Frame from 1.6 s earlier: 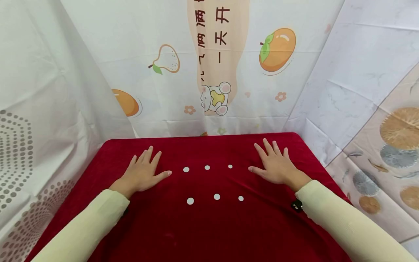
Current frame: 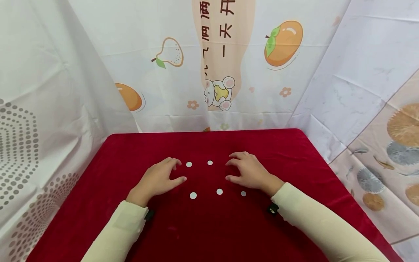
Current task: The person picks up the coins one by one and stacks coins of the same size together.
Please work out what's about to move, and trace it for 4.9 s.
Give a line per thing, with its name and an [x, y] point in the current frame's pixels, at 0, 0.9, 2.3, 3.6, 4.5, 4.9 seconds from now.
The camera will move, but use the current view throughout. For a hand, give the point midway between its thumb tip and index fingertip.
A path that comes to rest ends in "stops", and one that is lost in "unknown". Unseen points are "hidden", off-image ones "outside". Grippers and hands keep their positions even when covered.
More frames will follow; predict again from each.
large silver coin: [193, 196] [193, 196] [193, 196] [194, 195] [204, 195] [209, 198]
left hand: [180, 174] [186, 193] [186, 200] [188, 199] [198, 199] [203, 202]
right hand: [226, 173] [207, 192] [194, 198] [195, 197] [205, 197] [210, 200]

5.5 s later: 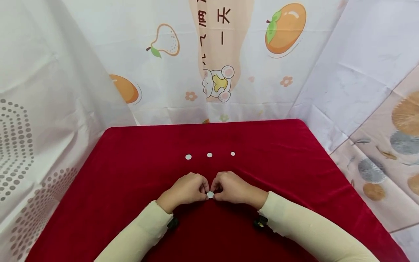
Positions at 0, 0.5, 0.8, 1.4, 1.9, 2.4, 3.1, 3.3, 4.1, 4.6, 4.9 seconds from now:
left hand: [205, 198] [204, 198] [203, 199] [203, 198] [203, 197] [202, 196] [198, 196] [196, 191] [192, 159] [186, 152] [186, 155]

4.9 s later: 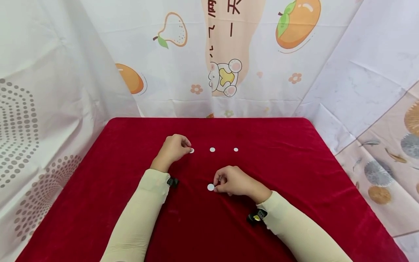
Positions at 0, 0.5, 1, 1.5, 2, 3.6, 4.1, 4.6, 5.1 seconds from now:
large silver coin: [192, 151] [191, 150] [191, 151] [191, 152] [192, 153] [193, 154] [195, 155] [198, 157] [201, 158]
left hand: [189, 149] [188, 151] [189, 151] [189, 153] [190, 154] [189, 156] [191, 158] [195, 159] [197, 161]

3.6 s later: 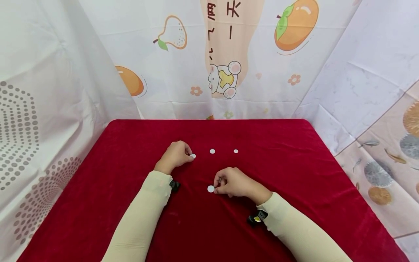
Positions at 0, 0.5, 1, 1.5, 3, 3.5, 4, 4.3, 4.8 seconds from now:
large silver coin: [193, 156] [195, 157] [198, 158] [200, 160] [213, 171] [214, 174] [211, 175] [211, 179] [212, 184]
left hand: [189, 158] [191, 159] [195, 161] [197, 163] [210, 174] [210, 176] [207, 179] [207, 182] [208, 186]

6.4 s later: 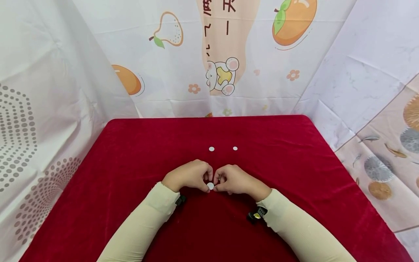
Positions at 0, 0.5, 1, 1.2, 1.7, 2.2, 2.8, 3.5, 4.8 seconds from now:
large silver coin: [210, 186] [210, 186] [206, 185] [205, 185] [201, 184] stops
large silver coin: [210, 186] [210, 186] [206, 185] [205, 185] [201, 184] stops
left hand: [207, 189] [198, 188] stops
right hand: [214, 190] [214, 192] [213, 191] [212, 191] [210, 192] [209, 192] [210, 190] [213, 185] [219, 179]

